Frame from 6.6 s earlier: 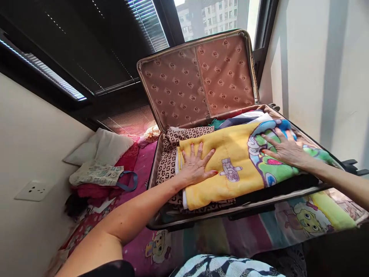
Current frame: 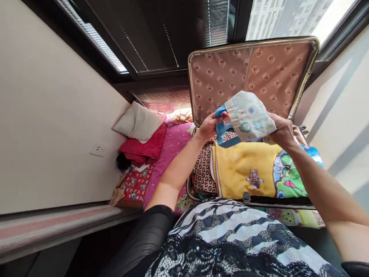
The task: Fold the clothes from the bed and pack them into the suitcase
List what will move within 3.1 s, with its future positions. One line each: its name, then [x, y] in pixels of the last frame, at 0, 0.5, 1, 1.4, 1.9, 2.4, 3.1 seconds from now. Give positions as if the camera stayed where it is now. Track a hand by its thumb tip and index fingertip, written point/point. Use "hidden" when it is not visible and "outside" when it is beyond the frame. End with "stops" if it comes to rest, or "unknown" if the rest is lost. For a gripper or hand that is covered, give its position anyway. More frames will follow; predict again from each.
white printed tote bag with blue handles: [248, 117] [256, 116] [254, 129] [247, 138] [252, 137] stops
left hand: [221, 113]/[224, 113] [239, 110]/[251, 108] [252, 134]/[251, 128] [249, 146]/[246, 136] [245, 167]/[245, 152] [235, 178]/[236, 162] [232, 175]/[234, 159]
right hand: [262, 125]/[256, 115] [257, 123]/[250, 112] [247, 141]/[244, 133] [248, 145]/[248, 138] [255, 152]/[253, 141] [257, 169]/[256, 160] [240, 196]/[245, 196]

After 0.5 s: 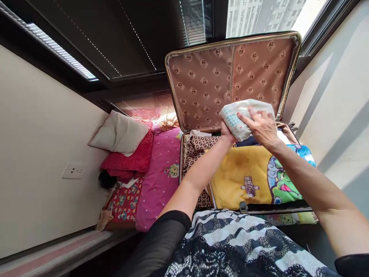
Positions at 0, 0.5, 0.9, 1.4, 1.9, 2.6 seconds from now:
white printed tote bag with blue handles: [245, 119] [244, 131] [238, 140] [243, 139] stops
left hand: [226, 114]/[238, 110] [242, 137]/[241, 129] [240, 148]/[237, 138] [238, 175]/[237, 158] [229, 187]/[229, 169] [226, 182]/[226, 165]
right hand: [246, 126]/[238, 115] [238, 143]/[234, 136] [240, 146]/[239, 139] [247, 156]/[244, 144] [251, 174]/[248, 164] [236, 204]/[241, 202]

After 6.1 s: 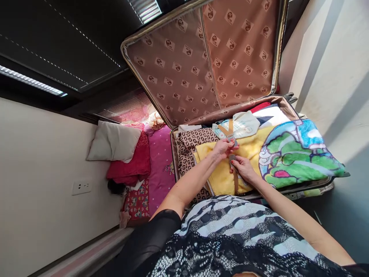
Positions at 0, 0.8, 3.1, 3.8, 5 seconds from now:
tan strap with grey buckle: [234, 166] hidden [237, 175] [240, 161] [238, 165]
left hand: [237, 145]/[235, 144] [234, 150]/[236, 148] [232, 142]/[226, 142] [234, 145]/[226, 150] [233, 147]/[229, 151]

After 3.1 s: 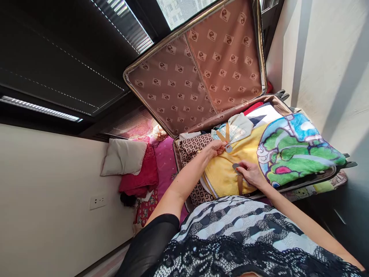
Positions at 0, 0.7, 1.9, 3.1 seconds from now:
tan strap with grey buckle: [239, 174] [240, 160] [239, 164] [239, 163]
left hand: [230, 143]/[224, 143] [232, 145]/[224, 150] [232, 148]/[228, 152] [227, 193]/[225, 173]
right hand: [236, 167]/[236, 169] [234, 148]/[240, 150] [236, 149]/[237, 153] [264, 148]/[265, 137]

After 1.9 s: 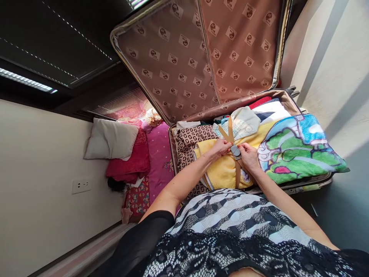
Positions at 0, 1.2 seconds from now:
left hand: [233, 143]/[229, 147] [222, 187]/[222, 168]
right hand: [238, 145]/[238, 149] [265, 146]/[267, 135]

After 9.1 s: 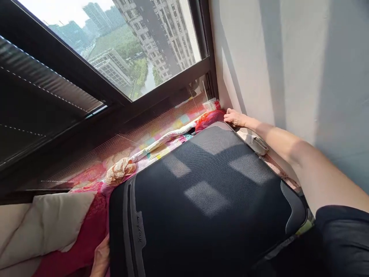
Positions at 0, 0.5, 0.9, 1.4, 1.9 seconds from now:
black suitcase with brown lining: [202, 200] [196, 199] [190, 215] [198, 230] [207, 237]
right hand: [227, 124]/[227, 126] [259, 151]/[254, 155] [301, 189]/[289, 187] [315, 208]/[305, 202] [286, 248]/[277, 237]

